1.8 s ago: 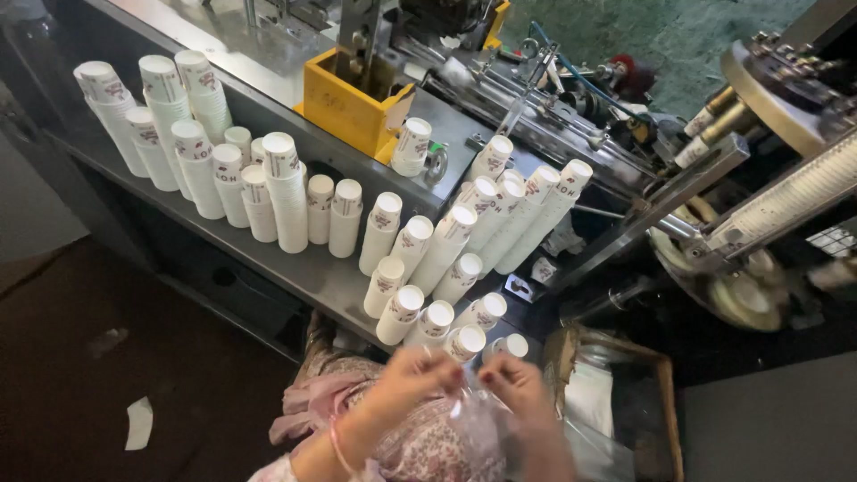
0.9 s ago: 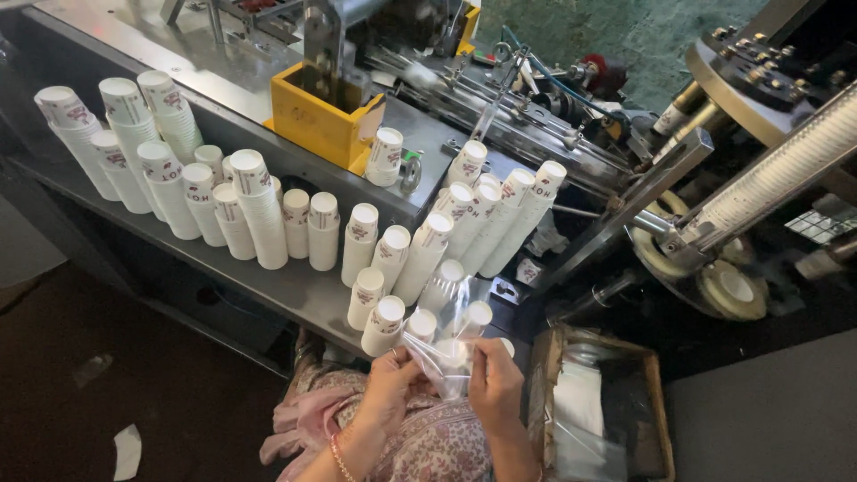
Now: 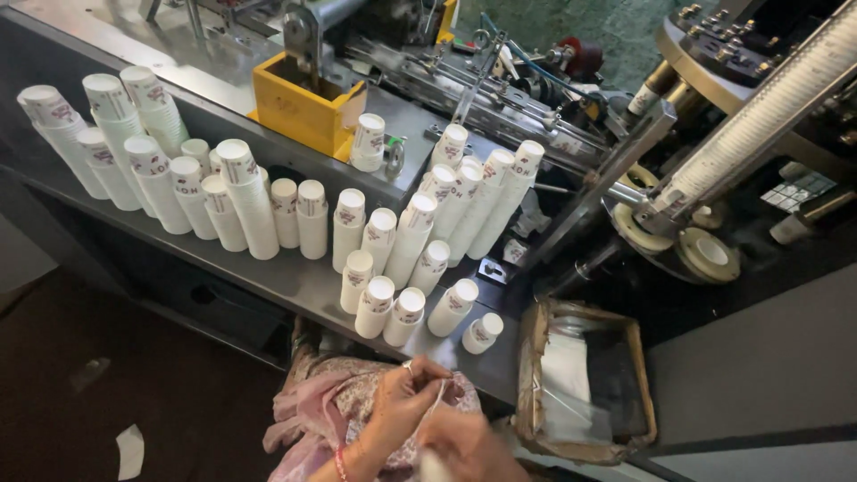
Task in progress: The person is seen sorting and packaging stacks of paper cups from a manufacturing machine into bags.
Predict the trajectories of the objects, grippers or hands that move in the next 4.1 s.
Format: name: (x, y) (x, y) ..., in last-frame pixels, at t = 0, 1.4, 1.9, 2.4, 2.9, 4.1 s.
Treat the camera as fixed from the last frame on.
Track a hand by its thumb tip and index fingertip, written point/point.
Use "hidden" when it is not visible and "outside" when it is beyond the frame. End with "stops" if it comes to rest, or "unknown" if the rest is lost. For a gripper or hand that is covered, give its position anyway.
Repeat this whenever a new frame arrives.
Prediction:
clear plastic bag: hidden (574, 358) (510, 388) (429, 457) (437, 434) (456, 342)
stack of paper cups: (453, 307) (453, 307) (453, 307) (446, 312) (424, 340) (438, 349)
left hand: (441, 383)/(446, 377) (465, 399)/(462, 405) (500, 393)/(499, 379) (451, 430)/(436, 431) (431, 410)/(445, 386) (409, 353)/(411, 348)
right hand: (430, 443)/(428, 434) (567, 387)/(564, 385) (524, 389)/(510, 385) (454, 311)/(464, 299) (448, 406)/(442, 372) (439, 321)/(438, 320)

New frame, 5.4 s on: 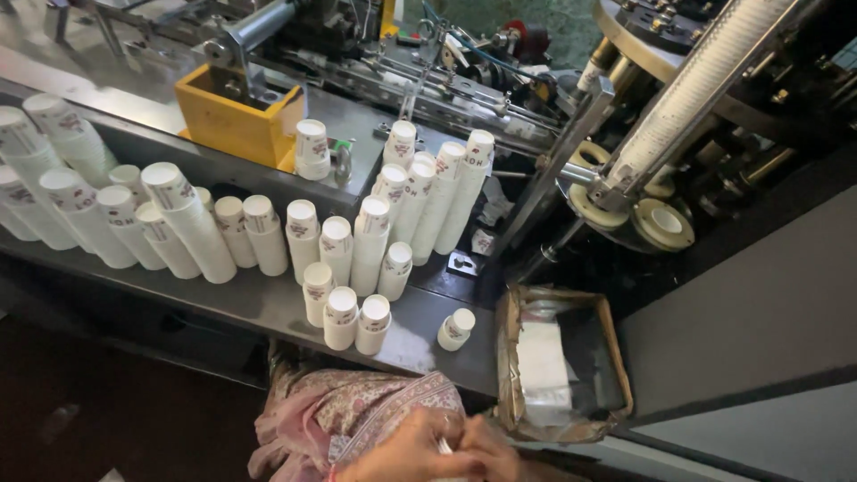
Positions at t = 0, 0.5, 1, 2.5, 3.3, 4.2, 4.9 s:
clear plastic bag: hidden hidden (538, 361) (392, 423) (430, 439) (421, 403) (431, 443)
stack of paper cups: (395, 270) (395, 270) (395, 270) (396, 341) (401, 342) (415, 410) (431, 433)
right hand: (463, 462)/(468, 457) (573, 403)/(567, 394) (555, 368)/(551, 365) (415, 349)/(416, 331) (428, 417)/(437, 413) (424, 357)/(422, 352) (466, 445)/(468, 434)

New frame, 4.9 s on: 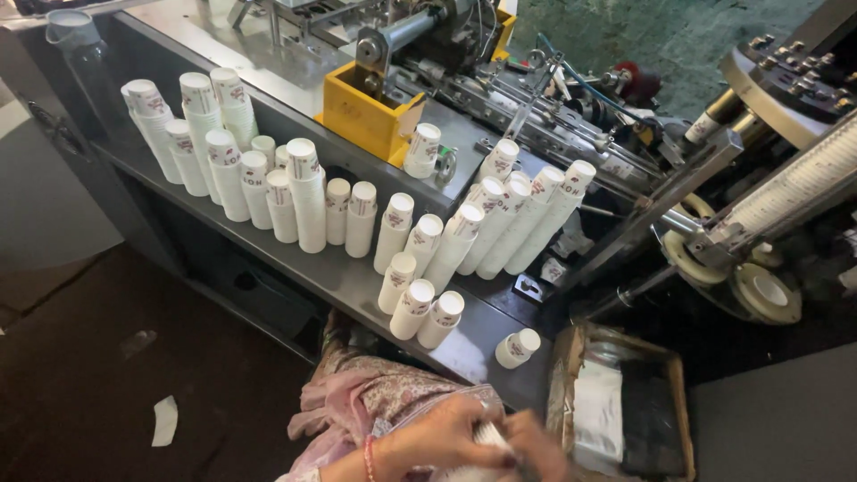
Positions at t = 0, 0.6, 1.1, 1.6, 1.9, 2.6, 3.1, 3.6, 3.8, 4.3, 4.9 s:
stack of paper cups: (411, 309) (409, 311) (415, 320) (428, 325) stops
stack of paper cups: (441, 320) (441, 320) (440, 333) (459, 338) (459, 338) (459, 338) (459, 338) (459, 338) (459, 338) (477, 315) (464, 288)
tall stack of paper cups: (451, 246) (451, 246) (451, 246) (451, 246) (463, 263) (520, 365) (516, 360) (521, 362) (540, 358) (539, 358) (472, 352)
left hand: (506, 466)/(501, 435) (398, 332)/(394, 319) (409, 345)/(399, 325) (410, 354)/(407, 344) (420, 368)/(413, 371) (490, 393)/(486, 374) (475, 376)/(468, 386) (486, 380)/(484, 395) (484, 379)/(480, 392) (488, 361)/(479, 361) (448, 376)/(441, 382)

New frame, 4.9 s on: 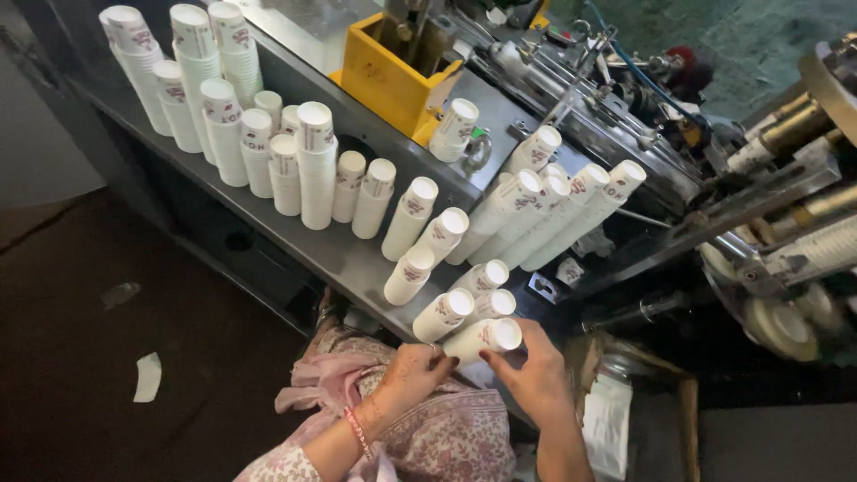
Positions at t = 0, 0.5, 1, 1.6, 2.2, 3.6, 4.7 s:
tall stack of paper cups: (482, 339) (484, 330) (485, 324) (474, 318) stops
short stack of paper cups: hidden hidden (499, 320) (500, 342) stops
left hand: (456, 362)/(447, 366) (464, 345)/(452, 361) (461, 340)/(455, 363) (450, 384)/(442, 396) (456, 389)/(449, 400) (375, 396)/(387, 397) (365, 437)/(365, 433)
right hand: (486, 353)/(505, 323) (482, 344)/(501, 313) (489, 332)/(511, 305) (568, 358)/(568, 348) (600, 357)/(601, 343) (370, 460)/(378, 412) (391, 440)/(391, 435)

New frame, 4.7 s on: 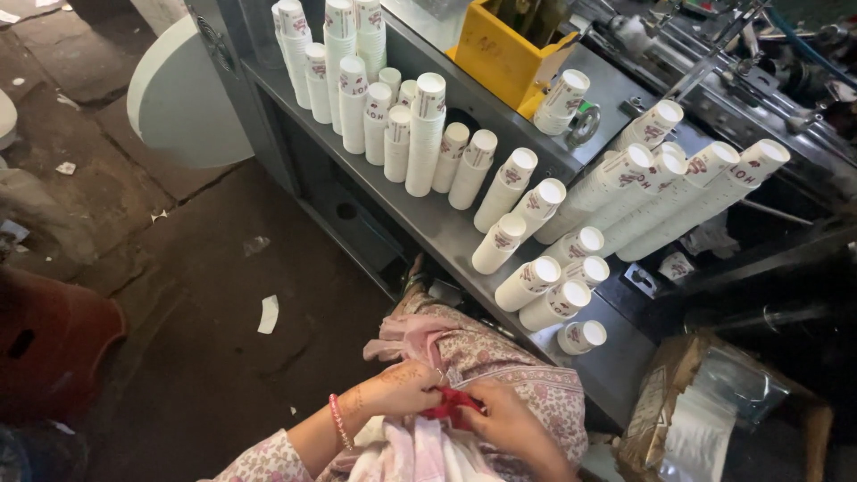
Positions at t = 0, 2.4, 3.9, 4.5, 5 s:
right hand: (462, 409)/(463, 405) (725, 409)/(717, 398) unknown

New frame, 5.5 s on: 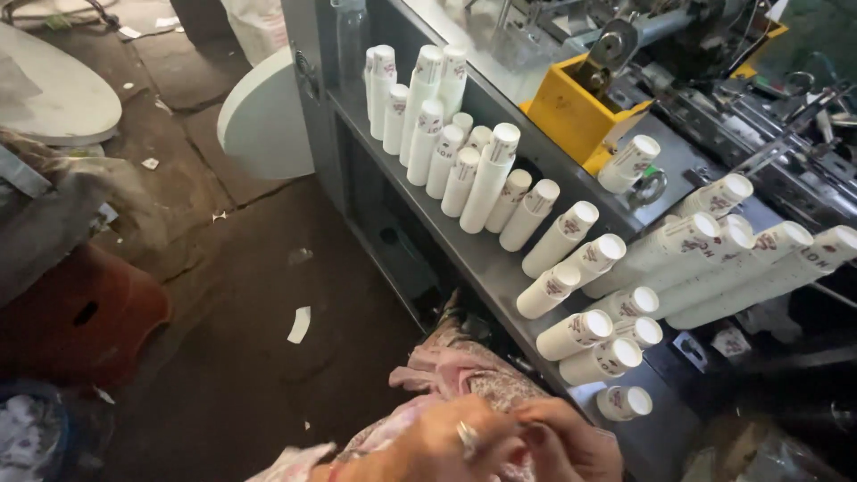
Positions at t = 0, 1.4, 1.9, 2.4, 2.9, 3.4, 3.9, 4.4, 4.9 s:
small red packet: hidden (462, 429) (462, 433) (449, 409) (453, 417) (463, 444) outside (779, 476) hidden
left hand: (513, 450)/(515, 430) (452, 431)/(457, 427) (453, 440)/(461, 430) (453, 420)/(456, 412) (455, 426)/(458, 417) (460, 452)/(470, 440) (464, 454)/(469, 444) (480, 464)/(487, 454) (473, 463)/(480, 455)
right hand: (524, 468)/(517, 453) (476, 431)/(473, 420) (470, 439)/(474, 433) (504, 456)/(508, 441) (498, 466)/(500, 445) (472, 458)/(470, 444) outside outside/(782, 480) outside

